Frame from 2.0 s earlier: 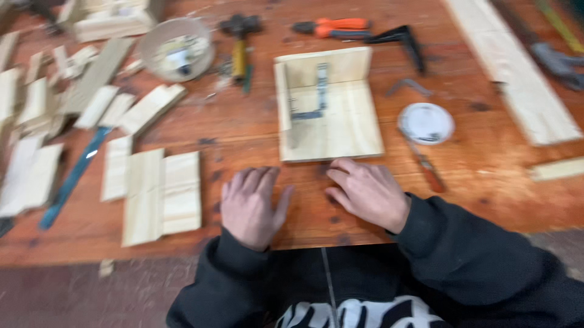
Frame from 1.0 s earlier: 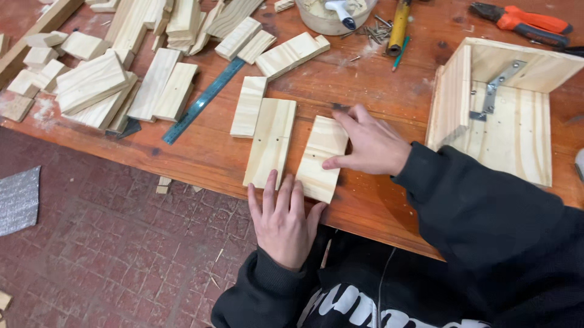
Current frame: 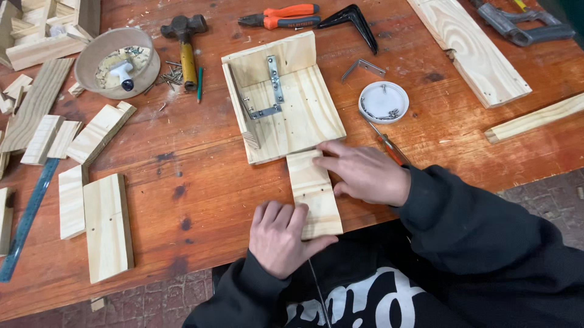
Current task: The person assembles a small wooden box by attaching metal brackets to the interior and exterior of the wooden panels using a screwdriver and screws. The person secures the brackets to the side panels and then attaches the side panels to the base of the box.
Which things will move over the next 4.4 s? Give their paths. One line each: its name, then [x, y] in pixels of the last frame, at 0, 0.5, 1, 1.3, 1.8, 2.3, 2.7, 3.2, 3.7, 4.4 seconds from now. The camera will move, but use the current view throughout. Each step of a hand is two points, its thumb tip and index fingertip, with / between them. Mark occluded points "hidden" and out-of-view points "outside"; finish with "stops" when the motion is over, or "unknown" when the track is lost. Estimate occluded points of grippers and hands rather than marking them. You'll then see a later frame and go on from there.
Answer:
silver metal L-bracket: [363, 67] [363, 67] [357, 67] [361, 64] [303, 130] [317, 171] [324, 187] [324, 182] stops
left hand: [341, 236]/[299, 218] [343, 212]/[303, 186] [322, 150]/[306, 152] [306, 145]/[294, 148] [299, 142]/[292, 132] [312, 161]/[307, 152] [299, 201]/[308, 175] [308, 205]/[313, 171] [309, 203]/[312, 176] [310, 203]/[314, 177]
right hand: [338, 191]/[317, 161] [372, 77]/[375, 65] [379, 68]/[372, 69] [381, 62]/[379, 61] [324, 130]/[322, 132] [316, 180]/[320, 168] [329, 198]/[334, 182] [335, 192]/[336, 178] stops

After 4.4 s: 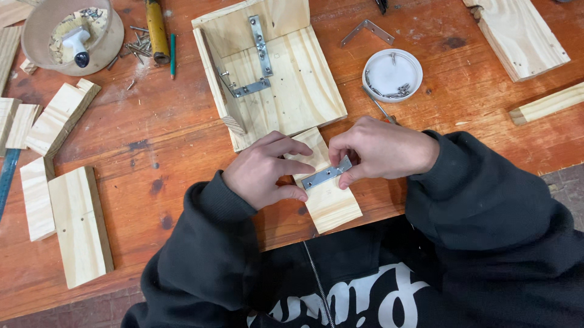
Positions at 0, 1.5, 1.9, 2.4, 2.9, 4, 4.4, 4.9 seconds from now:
small silver screw: hidden hidden hidden hidden [343, 164] [330, 172] stops
left hand: [310, 200]/[314, 169] [320, 209]/[330, 161] [321, 206]/[330, 156] [322, 208]/[327, 159] [327, 204]/[323, 184] [322, 194]/[318, 187] stops
right hand: [341, 188]/[339, 168] [409, 86]/[394, 89] [408, 89]/[402, 91] [409, 85]/[407, 85] [342, 164]/[340, 166] [339, 167]/[325, 162] [336, 172]/[331, 171] [335, 176]/[325, 168]

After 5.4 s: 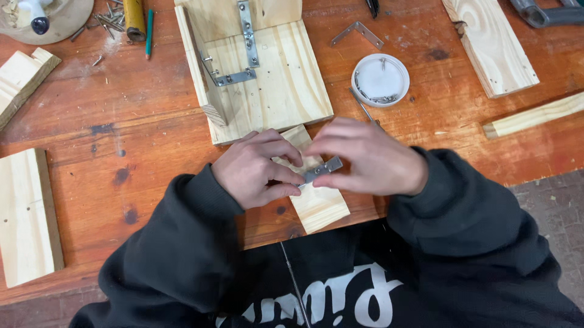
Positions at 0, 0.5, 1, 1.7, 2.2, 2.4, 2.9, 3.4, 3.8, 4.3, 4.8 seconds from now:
small drilled wooden panel: [312, 180] [312, 182] [319, 187] [278, 120] [279, 115] [278, 116] [286, 117] [287, 116] [290, 120] [291, 119] [294, 123]
silver metal L-bracket: [320, 170] [321, 174] [330, 174] [307, 127] [314, 127] [309, 123] [316, 122] [319, 124] [325, 129] stops
orange-handled screwdriver: [369, 115] [369, 115] [369, 115] [369, 115] [379, 127] [400, 131] [358, 173] [352, 172] [351, 170] [352, 163] [344, 159]
small silver screw: [317, 170] [317, 170] [326, 170] [300, 125] [304, 125] [305, 125] [309, 124] [307, 127] [309, 132] [311, 130] hidden
left hand: [304, 191]/[300, 183] [304, 193]/[303, 183] [304, 159]/[298, 146] [280, 121]/[273, 103] [285, 129]/[275, 114] [285, 136]/[274, 115] [297, 139]/[277, 115] [289, 140]/[274, 125] [297, 147]/[277, 142] [296, 149]/[274, 152] [297, 153]/[277, 152]
right hand: [313, 179]/[306, 157] [301, 261]/[333, 194] [303, 219]/[324, 179] [283, 215]/[300, 157] [381, 139]/[383, 126] [417, 161]/[406, 138] [358, 187]/[360, 173] [354, 187]/[354, 173] [349, 186]/[360, 176] [355, 178]/[360, 169] [357, 170]/[344, 168]

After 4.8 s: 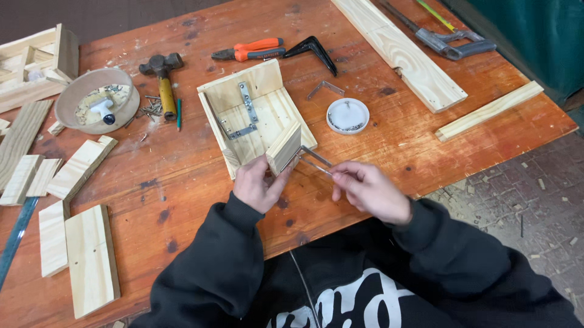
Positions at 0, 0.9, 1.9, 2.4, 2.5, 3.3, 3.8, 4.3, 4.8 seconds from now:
small drilled wooden panel: [285, 149] [281, 144] [286, 149] [291, 150] [288, 151] [284, 145] [266, 140] [281, 147] [295, 160]
silver metal L-bracket: [308, 151] [306, 148] [309, 149] [311, 152] [308, 152] [305, 148] [287, 136] [299, 143] [309, 159]
orange-handled screwdriver: [329, 173] [328, 177] [325, 168] [326, 173] [324, 174] [325, 178] [348, 174] [350, 143] [351, 142]
small silver screw: hidden hidden hidden hidden hidden [297, 153] [282, 141] [296, 146] [307, 161]
left hand: [290, 170]/[276, 172] [286, 164]/[274, 161] [289, 166]/[279, 166] [290, 168]/[283, 154] [289, 170]/[280, 158] [287, 166]/[273, 169] [269, 150]/[259, 136] [285, 159]/[261, 121] [303, 178]/[283, 129]
right hand: [336, 175]/[327, 177] [320, 190]/[326, 168] [333, 178]/[325, 166] [331, 180]/[322, 170] [330, 177]/[320, 169] [326, 172]/[313, 164] [348, 182]/[346, 172] [344, 152]/[348, 130] [312, 159]/[312, 148]

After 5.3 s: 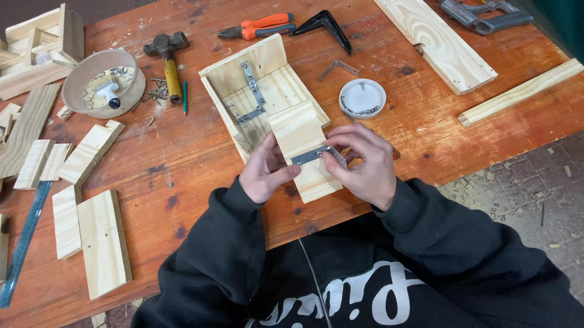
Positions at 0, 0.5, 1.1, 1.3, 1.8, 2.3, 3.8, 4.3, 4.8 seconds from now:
small drilled wooden panel: [306, 152] [307, 153] [310, 155] [309, 153] [308, 152] [309, 154] [293, 142] [283, 138] [288, 139]
silver metal L-bracket: [320, 152] [318, 155] [319, 155] [318, 153] [317, 153] [319, 153] [308, 138] [299, 133] [304, 134]
small silver screw: [318, 153] [320, 154] [323, 155] [320, 152] [320, 152] [321, 153] [306, 139] [296, 134] [302, 136]
left hand: [304, 168]/[298, 125] [303, 170]/[300, 129] [303, 171]/[305, 147] [303, 169]/[302, 149] [304, 165]/[302, 148] [301, 162]/[302, 148] [290, 148]/[288, 137] [279, 142]/[279, 134] [284, 146]/[283, 136]
right hand: [323, 151]/[326, 142] [324, 144]/[325, 143] [324, 143]/[329, 143] [323, 141]/[326, 141] [323, 139]/[324, 139] [325, 139]/[327, 140] [365, 92]/[365, 91] [341, 99]/[340, 99] [336, 107]/[332, 105]

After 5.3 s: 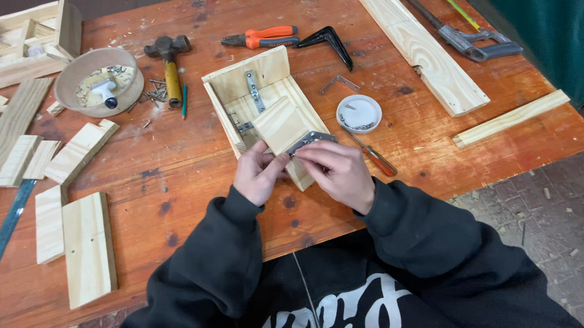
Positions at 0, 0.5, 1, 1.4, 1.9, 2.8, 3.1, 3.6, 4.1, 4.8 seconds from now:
small silver screw: [294, 155] [294, 156] [295, 158] [295, 154] [294, 153] [297, 155] [316, 156] [343, 147] hidden hidden
left hand: [286, 153]/[285, 143] [289, 157]/[287, 150] [287, 159]/[285, 156] [281, 155]/[279, 153] [279, 154]/[275, 149] [287, 157]/[286, 150] [287, 155]/[285, 150] [283, 152]/[281, 146] [284, 155]/[281, 149] [289, 151]/[287, 148]
right hand: [302, 156]/[295, 158] [297, 157]/[295, 152] [298, 159]/[299, 155] [336, 171]/[338, 168] [372, 159]/[369, 147] [302, 160]/[298, 156] [321, 161]/[317, 162] [347, 157]/[341, 156] [344, 158]/[344, 161] [353, 105]/[347, 104]

